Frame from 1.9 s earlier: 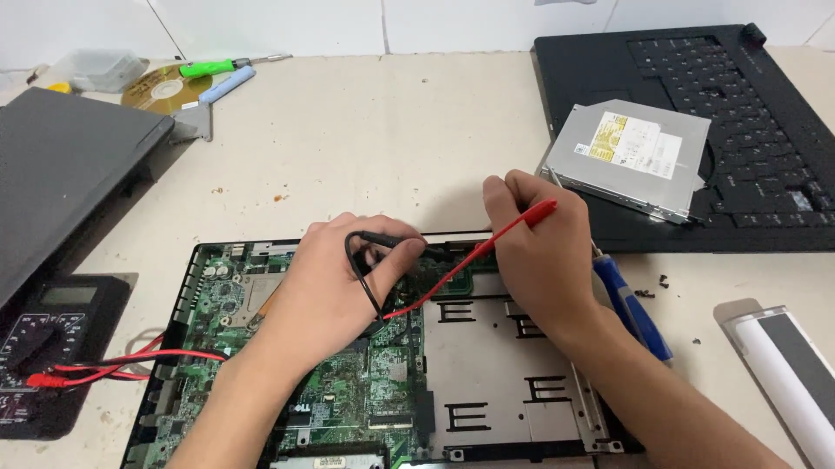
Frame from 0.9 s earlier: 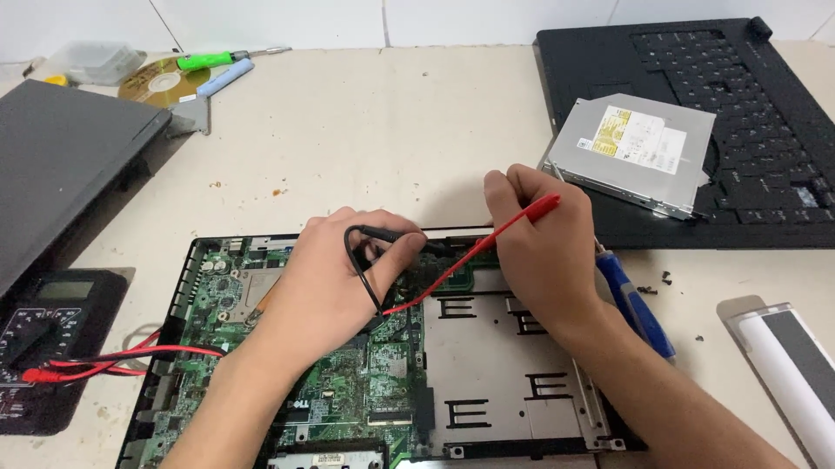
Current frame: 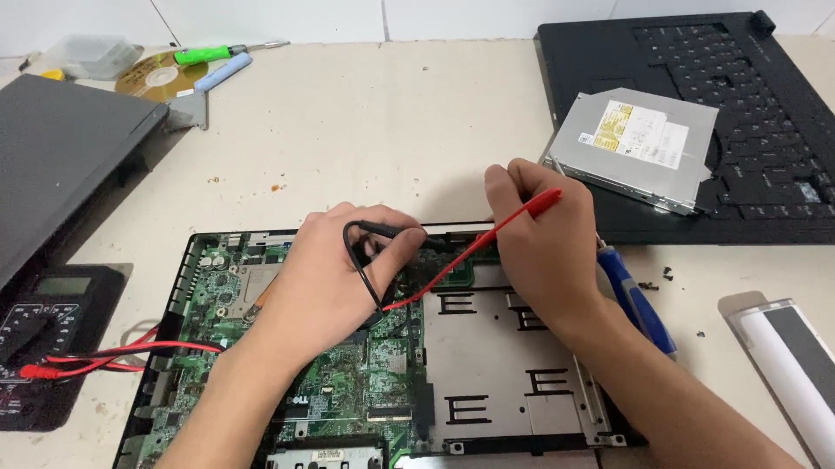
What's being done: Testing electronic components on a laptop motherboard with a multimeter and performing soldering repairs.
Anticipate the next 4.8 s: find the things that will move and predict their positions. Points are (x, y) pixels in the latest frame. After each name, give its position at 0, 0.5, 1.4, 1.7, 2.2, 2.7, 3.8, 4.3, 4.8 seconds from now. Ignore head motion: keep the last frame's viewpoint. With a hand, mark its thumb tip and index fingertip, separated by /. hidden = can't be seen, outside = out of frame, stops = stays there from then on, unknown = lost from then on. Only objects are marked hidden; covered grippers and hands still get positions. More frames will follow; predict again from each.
right hand: (490, 169)/(515, 228) (491, 169)/(501, 228) (492, 169)/(513, 229) (492, 169)/(515, 229) (489, 169)/(505, 229) (490, 169)/(509, 228) (489, 170)/(506, 228) (491, 167)/(495, 224) (492, 168)/(505, 227)

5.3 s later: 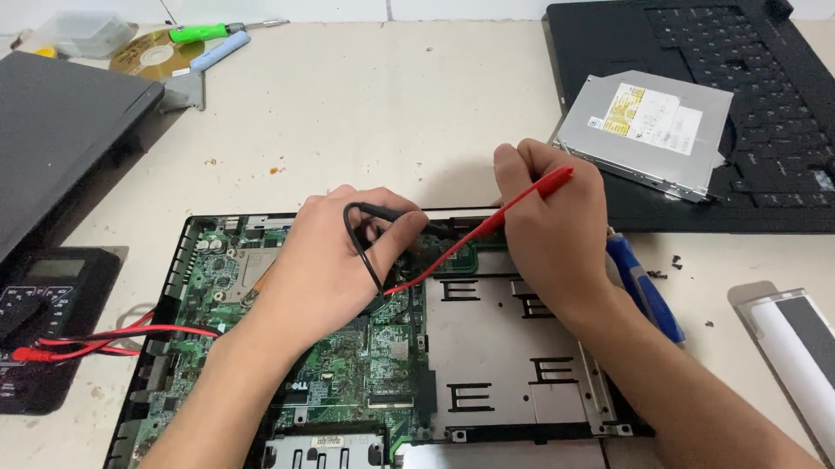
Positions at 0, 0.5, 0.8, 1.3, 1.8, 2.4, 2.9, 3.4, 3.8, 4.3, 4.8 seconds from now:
black multimeter probe: (397, 215) (395, 213) (395, 215) (408, 222) (414, 226) stops
left hand: (417, 217)/(425, 234) (425, 207)/(430, 227) (420, 212)/(434, 229) (424, 229)/(441, 234) (433, 239)/(443, 230) stops
right hand: (501, 146)/(506, 209) (499, 147)/(518, 211) (500, 146)/(516, 210) (518, 143)/(518, 208) (523, 140)/(519, 204) (520, 138)/(520, 206) (519, 141)/(524, 208) (517, 141)/(511, 202) (515, 141)/(517, 207) (519, 137)/(527, 207) (525, 135)/(525, 204)

